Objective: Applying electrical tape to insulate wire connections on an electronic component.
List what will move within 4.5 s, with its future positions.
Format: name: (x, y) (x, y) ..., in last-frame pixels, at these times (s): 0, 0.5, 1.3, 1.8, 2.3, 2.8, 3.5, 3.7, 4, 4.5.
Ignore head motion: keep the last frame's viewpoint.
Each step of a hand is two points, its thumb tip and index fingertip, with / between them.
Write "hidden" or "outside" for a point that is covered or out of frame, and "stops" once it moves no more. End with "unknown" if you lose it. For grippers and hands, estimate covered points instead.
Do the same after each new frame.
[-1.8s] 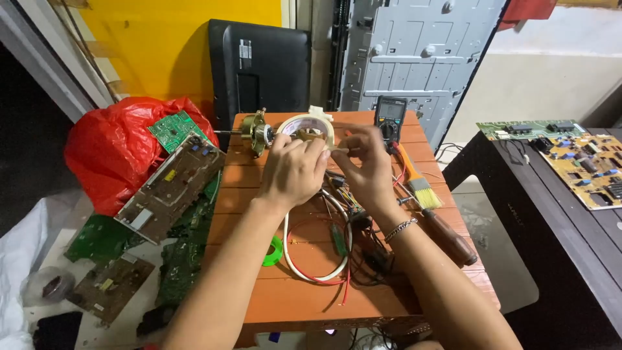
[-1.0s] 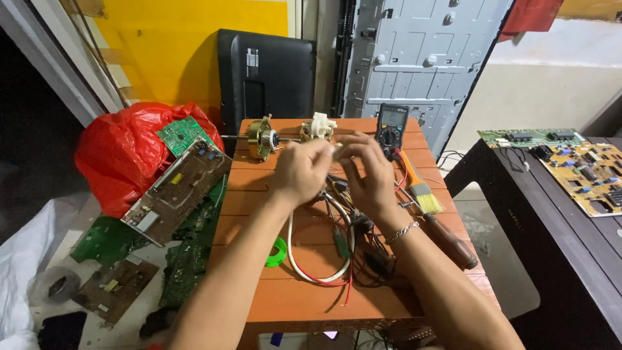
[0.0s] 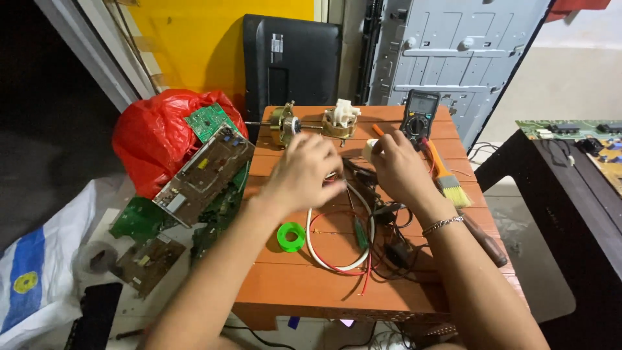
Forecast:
roll of cream masking tape: (372, 150) (376, 156) (377, 165) stops
motor stator with white and red lead wires: (335, 175) (333, 174) (326, 173) (321, 177) stops
left hand: (345, 183)/(336, 172) (333, 184)/(329, 182) (323, 171)/(321, 170) (320, 166)/(322, 165) (318, 168)/(321, 170) (320, 171)/(322, 169) (313, 184)/(321, 173) (314, 185)/(321, 174) (318, 187)/(320, 173) (319, 182)/(320, 176)
right hand: (372, 156)/(377, 151) (380, 148)/(382, 146) (340, 175)/(335, 170) (329, 174)/(327, 172) (332, 176)/(328, 172) (334, 176)/(332, 171) (329, 185)/(328, 156) (331, 182)/(334, 153) stops

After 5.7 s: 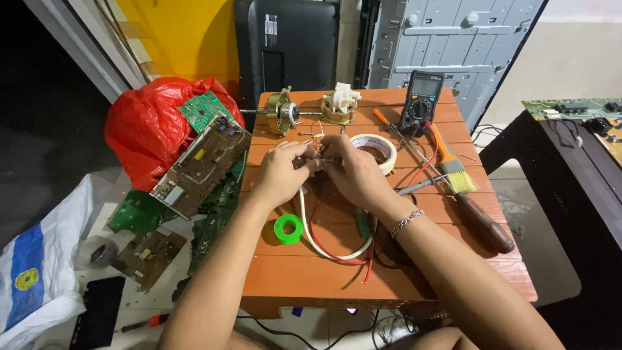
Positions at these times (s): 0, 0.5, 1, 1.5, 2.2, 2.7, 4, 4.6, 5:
right hand: (327, 167)/(325, 143) (326, 168)/(323, 141) (326, 165)/(323, 135) (321, 173)/(323, 167) (320, 168)/(326, 163) (322, 166)/(324, 161) (323, 168)/(326, 164) (326, 167)/(325, 162) (329, 165)/(326, 159)

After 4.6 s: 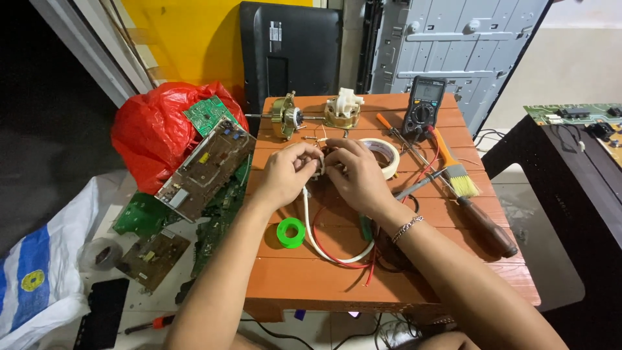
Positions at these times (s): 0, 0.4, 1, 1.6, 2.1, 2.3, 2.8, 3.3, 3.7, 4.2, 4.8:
left hand: (314, 166)/(321, 157) (315, 164)/(323, 155) (314, 164)/(321, 154) (323, 170)/(315, 166) (319, 175)/(320, 171) (320, 176)/(321, 172) (317, 174)/(319, 169) (321, 172)/(320, 168) (315, 176)/(315, 171) (315, 174)/(318, 170) (319, 171)/(322, 169)

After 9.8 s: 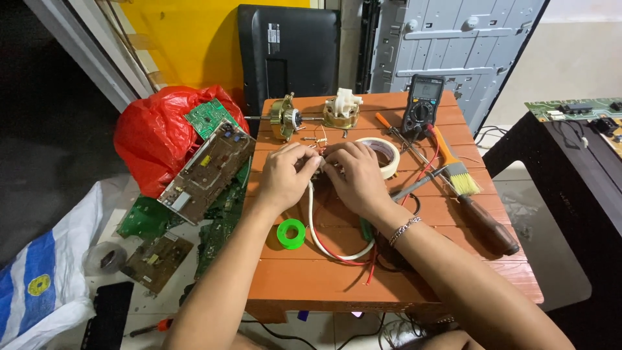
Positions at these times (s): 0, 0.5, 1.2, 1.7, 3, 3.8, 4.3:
left hand: (317, 159)/(319, 162) (314, 160)/(318, 162) (315, 165)/(318, 164) (323, 171)/(319, 163) (317, 163)/(321, 161) (318, 167)/(317, 167) (314, 171)/(316, 168)

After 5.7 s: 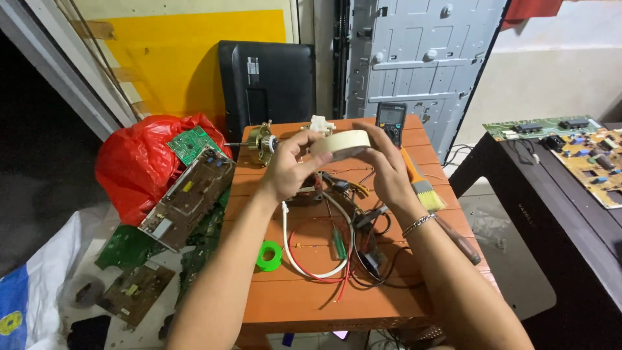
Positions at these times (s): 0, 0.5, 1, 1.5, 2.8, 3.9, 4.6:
roll of cream masking tape: (340, 146) (324, 147) (320, 150) (322, 150) (307, 146) (328, 161) (334, 173)
left hand: (336, 155)/(333, 144) (338, 169)/(327, 156) (330, 167)/(321, 153) (341, 166)/(328, 155) (302, 140)/(298, 157) (309, 147)/(306, 143) (299, 162)/(303, 158)
right hand: (359, 154)/(350, 122) (352, 149)/(351, 137) (351, 147)/(345, 149) (348, 148)/(360, 140) (353, 151)/(355, 152) (330, 175)/(334, 171) (332, 177)/(332, 155)

